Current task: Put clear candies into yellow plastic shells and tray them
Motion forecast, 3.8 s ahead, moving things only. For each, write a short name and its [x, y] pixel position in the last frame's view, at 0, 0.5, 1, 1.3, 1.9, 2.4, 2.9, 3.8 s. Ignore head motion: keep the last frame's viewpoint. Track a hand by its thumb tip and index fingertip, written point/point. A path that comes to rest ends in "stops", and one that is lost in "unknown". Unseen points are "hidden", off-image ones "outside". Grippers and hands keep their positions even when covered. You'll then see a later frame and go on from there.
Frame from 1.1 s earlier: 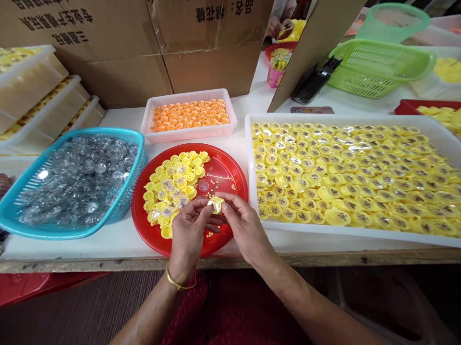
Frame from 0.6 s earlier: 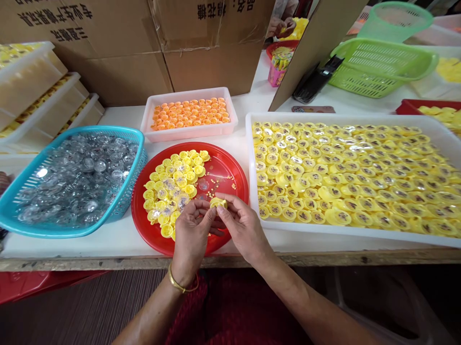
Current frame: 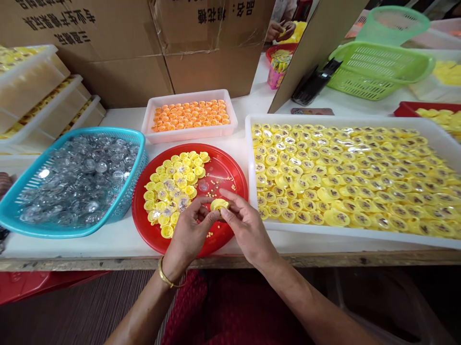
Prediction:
yellow plastic shell with clear insert: [219, 205] [219, 206] [221, 204] [221, 207] [224, 210] [222, 219] [217, 225] [225, 215]
left hand: [221, 208]/[215, 200] [224, 210]/[221, 206] [217, 207]/[224, 202] [213, 208]/[221, 203] [219, 213]/[225, 214] [221, 218]/[223, 221] [215, 222]/[215, 227] [218, 215]/[222, 214]
right hand: [220, 207]/[219, 191] [223, 201]/[217, 197] [218, 205]/[213, 196] [215, 212]/[212, 195] [215, 215]/[209, 202] [216, 225]/[210, 222] [210, 233]/[200, 220] [219, 220]/[210, 203]

